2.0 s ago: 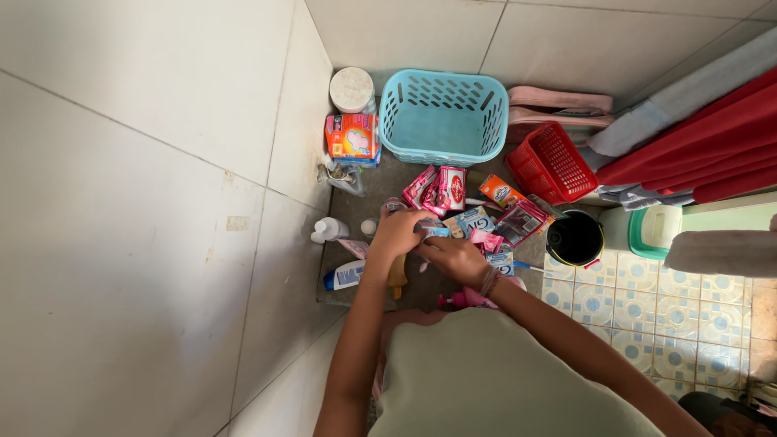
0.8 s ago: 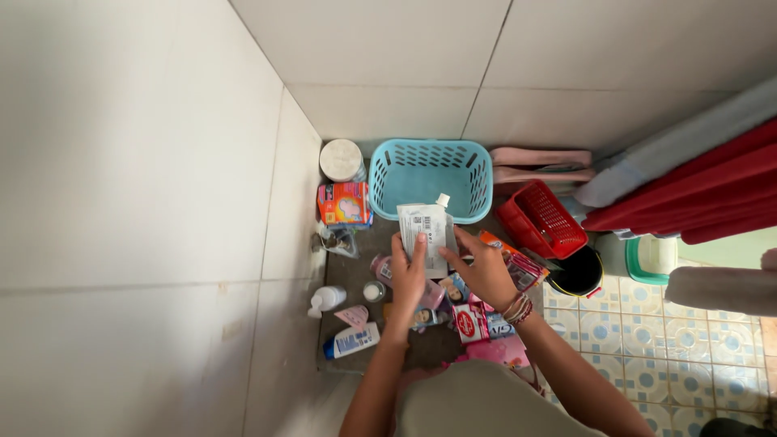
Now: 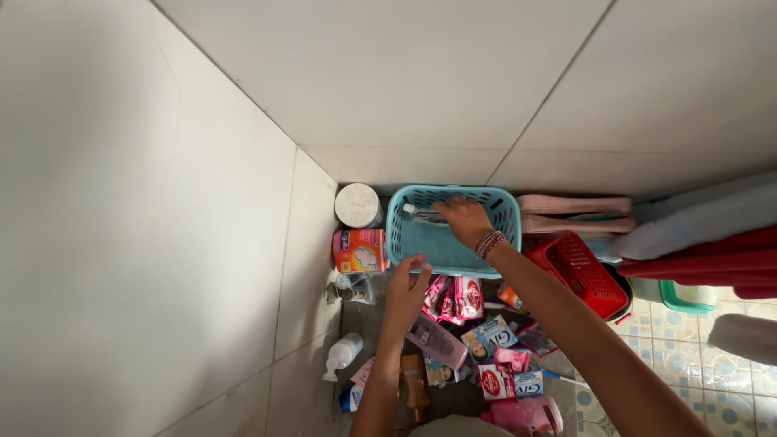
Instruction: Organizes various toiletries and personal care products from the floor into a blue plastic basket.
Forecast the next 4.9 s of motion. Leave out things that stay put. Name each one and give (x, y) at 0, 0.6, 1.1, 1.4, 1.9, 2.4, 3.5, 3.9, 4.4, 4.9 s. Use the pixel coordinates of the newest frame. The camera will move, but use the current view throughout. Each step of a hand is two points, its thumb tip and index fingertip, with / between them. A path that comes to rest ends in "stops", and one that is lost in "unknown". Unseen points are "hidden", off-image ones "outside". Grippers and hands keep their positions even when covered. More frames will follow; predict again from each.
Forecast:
blue Giv soap box: (489, 337) (489, 337) (489, 337) (489, 337) (489, 337) hidden (472, 326) (448, 240) (439, 230) (433, 219)
left hand: (429, 267)/(422, 256) (405, 213)/(422, 218) (396, 221)/(413, 230) (398, 222)/(411, 229) (396, 221)/(413, 222) (410, 218)/(423, 216) (409, 219)/(424, 214) (405, 217)/(422, 214) (404, 214)/(411, 212) (402, 216)/(403, 217)
right hand: (450, 215)/(435, 208) (448, 212)/(452, 205) (468, 232)/(470, 231) (470, 245)/(472, 243) (484, 291)/(486, 283) (457, 348)/(454, 339) (467, 343)/(475, 310) (452, 255)/(450, 226) (448, 240)/(444, 210) (434, 231)/(458, 213)

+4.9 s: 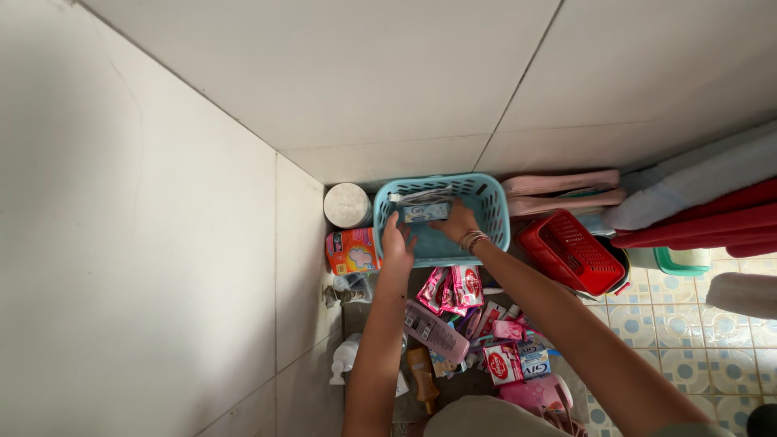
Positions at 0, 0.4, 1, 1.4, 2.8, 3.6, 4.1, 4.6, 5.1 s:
blue Giv soap box: (425, 212) (416, 213) (410, 212) (411, 211) (405, 212) stops
blue Giv soap box: (534, 361) (534, 361) (534, 361) (534, 361) (534, 361) (512, 351) (468, 340) (441, 277) (415, 228)
left hand: (394, 212)/(396, 213) (390, 209)/(390, 209) (382, 219)/(391, 220) (381, 218)/(391, 220) (465, 321)/(476, 312) (487, 370)/(485, 351) (473, 351)/(448, 319) (428, 290)/(420, 269) (402, 232)/(392, 214)
right hand: (428, 224)/(449, 202) (422, 224)/(453, 198) (424, 216)/(453, 202) (432, 211)/(451, 198) (542, 337)/(539, 324) (523, 362)/(529, 334) (500, 363)/(496, 317) (465, 299)/(463, 273) (423, 243)/(424, 221)

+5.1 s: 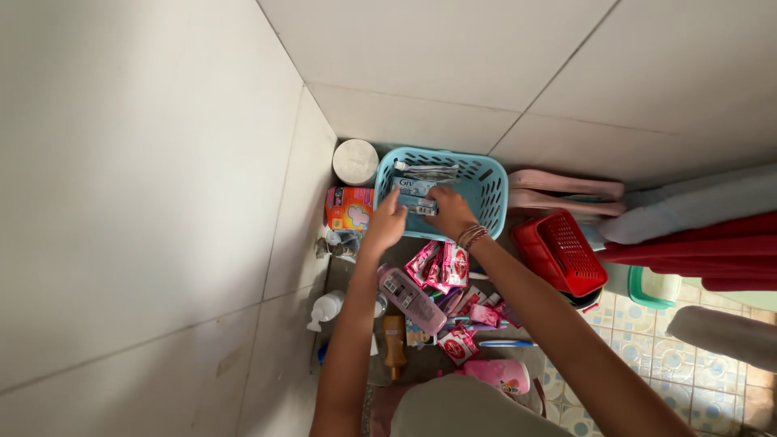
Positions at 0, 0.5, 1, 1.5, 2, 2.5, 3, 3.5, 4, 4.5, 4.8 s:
blue Giv soap box: (419, 335) (419, 335) (419, 335) (419, 335) (419, 335) (416, 331) (419, 332) (443, 340) (488, 302) (423, 197) (412, 204)
left hand: (404, 205)/(397, 186) (408, 199)/(408, 198) (393, 217)/(399, 202) (422, 332)/(423, 331) (408, 329)/(398, 322) (407, 333)/(406, 325) (407, 327)/(410, 334) (415, 349)/(420, 354) (431, 309)/(435, 300) (389, 204)/(388, 190) (388, 206)/(395, 193)
right hand: (423, 220)/(428, 198) (423, 216)/(434, 184) (447, 213)/(453, 204) (432, 347)/(440, 317) (417, 343)/(433, 320) (421, 326)/(432, 324) (418, 335)/(432, 316) (444, 336)/(438, 321) (509, 301)/(494, 284) (435, 215)/(431, 184) (423, 216)/(411, 193)

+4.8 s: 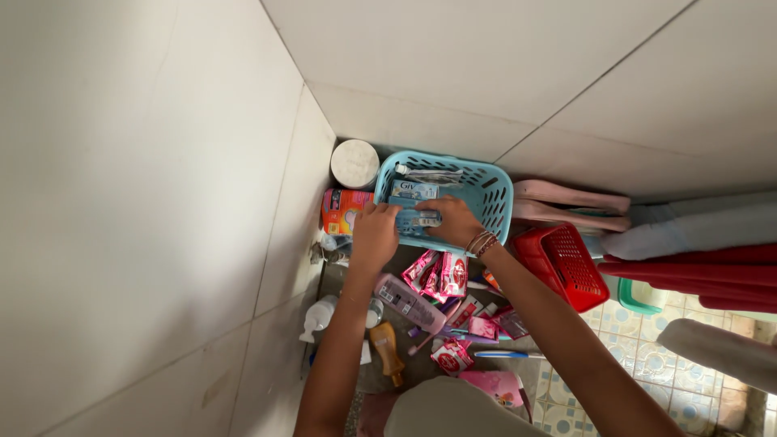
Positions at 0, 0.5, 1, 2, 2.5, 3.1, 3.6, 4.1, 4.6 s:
left hand: (392, 221)/(399, 209) (395, 210)/(404, 205) (400, 203)/(392, 183) (407, 214)/(397, 185) (410, 216)/(390, 180) (420, 220)/(398, 187) (414, 216)/(398, 184) (412, 212)/(395, 184) (435, 252)/(433, 240)
right hand: (427, 233)/(416, 207) (421, 232)/(425, 212) (429, 225)/(448, 205) (429, 228)/(441, 193) (430, 231)/(440, 204) (435, 228)/(436, 196) (432, 226)/(433, 200) (431, 228)/(441, 201) (495, 261)/(494, 249)

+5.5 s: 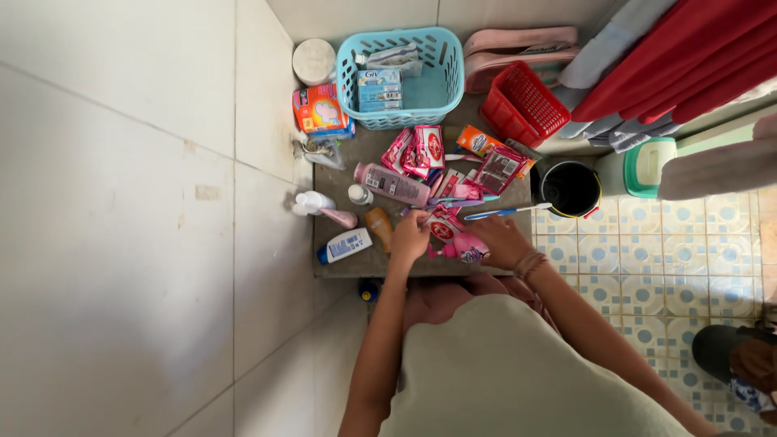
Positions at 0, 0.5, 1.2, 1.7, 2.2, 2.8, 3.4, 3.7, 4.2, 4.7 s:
translucent pale pink bottle: (393, 185) (393, 185) (393, 185) (393, 185) (393, 185) (393, 185) (376, 177) (369, 174) (353, 150) (352, 152)
bright pink pump bottle: (467, 248) (452, 232) (377, 189) (342, 162) (286, 120) (278, 124) (273, 134) stops
left hand: (429, 223)/(425, 213) (395, 235)/(398, 225) (405, 215)/(368, 198) (384, 190)/(350, 155) (300, 180)/(283, 163) (300, 180)/(289, 165) (311, 179)/(304, 163) (309, 183)/(302, 168) (285, 193)/(281, 180) (285, 202)/(280, 188)
right hand: (479, 259)/(462, 231) (466, 257)/(461, 219) (382, 211)/(395, 170) (376, 192)/(367, 139) (315, 148)/(326, 107) (322, 153)/(325, 113) (405, 201)/(396, 167) (396, 188)/(382, 159) (348, 154)/(350, 132) (349, 159)/(350, 138)

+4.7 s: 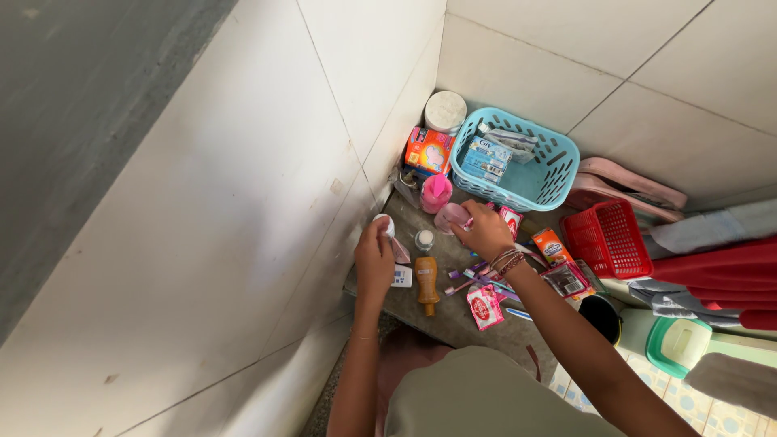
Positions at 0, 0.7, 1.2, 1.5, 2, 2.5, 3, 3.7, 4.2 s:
white pump bottle: (384, 225) (384, 222) (395, 207) stops
small pale pink tube: (401, 251) (401, 251) (401, 251) (401, 251) (395, 239) (384, 229) stops
small clear bottle with white cap: (425, 239) (425, 239) (425, 239) (425, 239) (425, 239) (422, 240) (410, 221) (411, 215) (411, 215)
left hand: (383, 232)/(385, 218) (375, 254)/(371, 236) (382, 254)/(380, 238) (391, 276)/(384, 252) (413, 244)/(392, 228) (402, 232)/(372, 217) (404, 235)/(376, 219) (387, 294)/(388, 270) (381, 277)/(381, 263)
right hand: (451, 226)/(461, 209) (383, 227)/(372, 215) (396, 208)/(386, 196) (392, 207)/(385, 195) (403, 215)/(390, 186) (424, 247)/(421, 234) (415, 225)/(413, 213) (444, 227)/(453, 199) (455, 216)/(457, 196)

